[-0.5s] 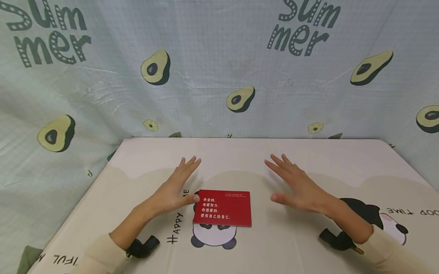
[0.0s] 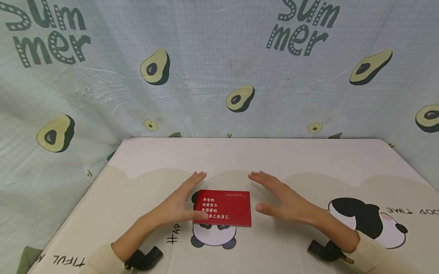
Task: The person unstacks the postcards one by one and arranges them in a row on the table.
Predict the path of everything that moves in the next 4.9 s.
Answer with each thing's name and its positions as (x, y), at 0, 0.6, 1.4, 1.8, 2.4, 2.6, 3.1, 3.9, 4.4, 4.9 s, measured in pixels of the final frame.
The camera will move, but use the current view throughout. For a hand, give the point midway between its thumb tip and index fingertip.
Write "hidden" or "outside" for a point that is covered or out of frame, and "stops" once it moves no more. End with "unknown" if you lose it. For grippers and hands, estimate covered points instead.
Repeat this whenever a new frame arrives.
red postcard with four lines of small white text: (222, 208) (222, 208) (223, 206) (223, 206) (224, 204) (223, 201) (218, 186) (201, 160) (192, 149) (187, 149)
left hand: (204, 193) (205, 203) (204, 204) (204, 204) (204, 202) (204, 199) (199, 184) (183, 159) (175, 146) (173, 146)
right hand: (249, 191) (239, 203) (238, 211) (237, 209) (238, 207) (237, 205) (234, 191) (222, 165) (210, 154) (203, 152)

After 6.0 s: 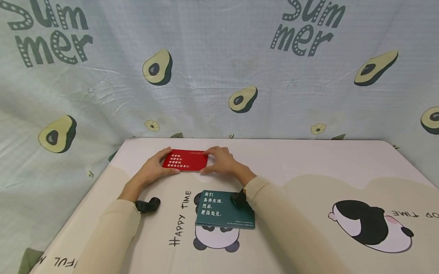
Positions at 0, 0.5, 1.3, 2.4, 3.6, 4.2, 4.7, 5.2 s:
left hand: (172, 159) (172, 160) (173, 160) (171, 159) (209, 199) (208, 206) stops
right hand: (199, 162) (200, 163) (199, 163) (200, 162) (237, 195) (241, 210) (241, 213) (241, 214)

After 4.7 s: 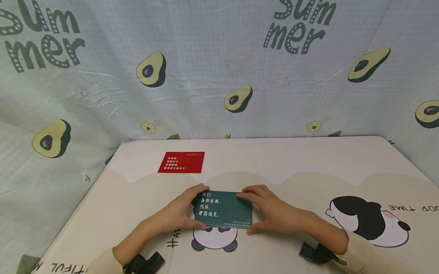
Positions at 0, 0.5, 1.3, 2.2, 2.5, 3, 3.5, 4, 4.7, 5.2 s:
green postcard with four lines of small white text: (224, 209) (223, 209) (224, 205) (229, 170) (230, 163) (229, 161) stops
left hand: (204, 207) (205, 207) (205, 203) (207, 170) (210, 163) stops
right hand: (238, 212) (238, 213) (238, 209) (243, 176) (244, 167) (241, 165) (238, 165) (237, 166) unknown

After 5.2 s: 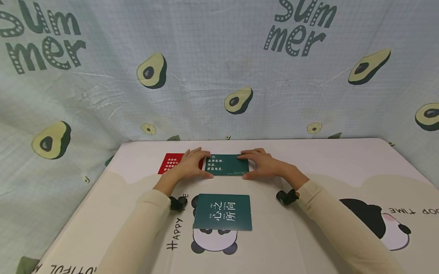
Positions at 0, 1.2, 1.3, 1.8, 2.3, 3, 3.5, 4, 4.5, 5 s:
right hand: (237, 168) (237, 167) (237, 167) (236, 166) (246, 168) (243, 202) (239, 213) stops

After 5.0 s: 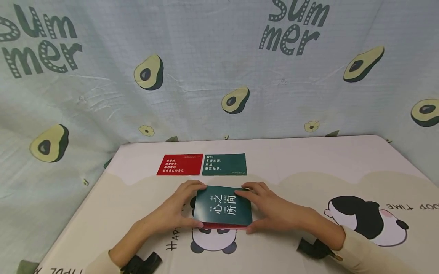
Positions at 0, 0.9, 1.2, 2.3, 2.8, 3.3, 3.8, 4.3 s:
green postcard with large characters 心之所向: (223, 205) (250, 173) (257, 166) (274, 161) (270, 163) stops
left hand: (203, 205) (228, 176) (235, 168) (252, 164) stops
right hand: (236, 211) (264, 178) (271, 170) (284, 164) (282, 166) stops

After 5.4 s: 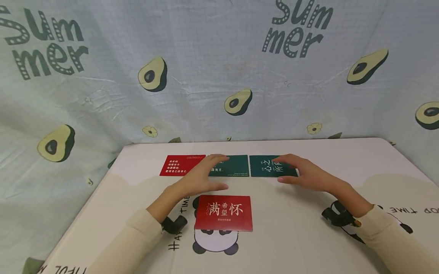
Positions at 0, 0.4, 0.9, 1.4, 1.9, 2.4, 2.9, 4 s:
red postcard with large characters 满怀希望: (224, 212) (224, 212) (224, 212) (224, 212) (225, 213) (225, 212) (227, 206) (258, 180)
left hand: (225, 174) (211, 199) (206, 207) (205, 208) (206, 209) (210, 213) (210, 206) (238, 183)
right hand: (273, 171) (257, 187) (244, 205) (240, 212) (239, 213) (239, 213) (239, 211) (270, 184)

